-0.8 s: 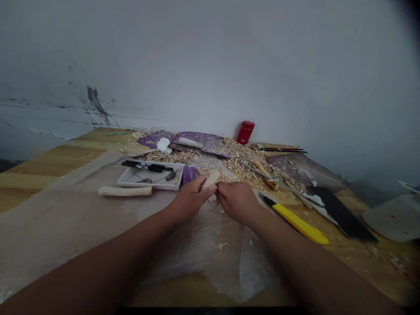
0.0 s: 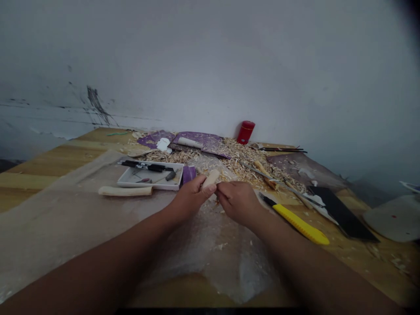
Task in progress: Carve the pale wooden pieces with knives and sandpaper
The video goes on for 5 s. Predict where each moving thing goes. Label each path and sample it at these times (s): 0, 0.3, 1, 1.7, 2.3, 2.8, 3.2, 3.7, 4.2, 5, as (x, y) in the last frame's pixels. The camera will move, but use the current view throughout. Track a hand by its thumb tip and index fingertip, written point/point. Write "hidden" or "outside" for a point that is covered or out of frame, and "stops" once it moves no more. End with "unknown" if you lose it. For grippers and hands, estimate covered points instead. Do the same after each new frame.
small carving knife: (217, 185) (217, 185) (217, 185) (216, 185) (217, 184) (216, 184) (220, 179) (221, 175) (214, 185) (222, 177)
right hand: (217, 193)/(219, 198) (222, 184)/(222, 187) (217, 192)/(219, 196) (216, 191)/(218, 199) (217, 191)/(219, 198) (216, 192)/(218, 197) (221, 184)/(219, 186) (225, 181)/(222, 183) (215, 191)/(218, 195) (222, 183)/(220, 187)

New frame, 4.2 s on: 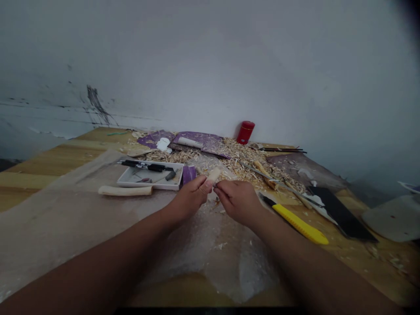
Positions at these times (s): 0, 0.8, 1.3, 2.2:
small carving knife: (215, 185) (222, 177) (215, 184) (218, 180)
right hand: (215, 191)/(218, 195) (223, 183)/(220, 186) (217, 190)/(219, 195) (220, 187)/(219, 189)

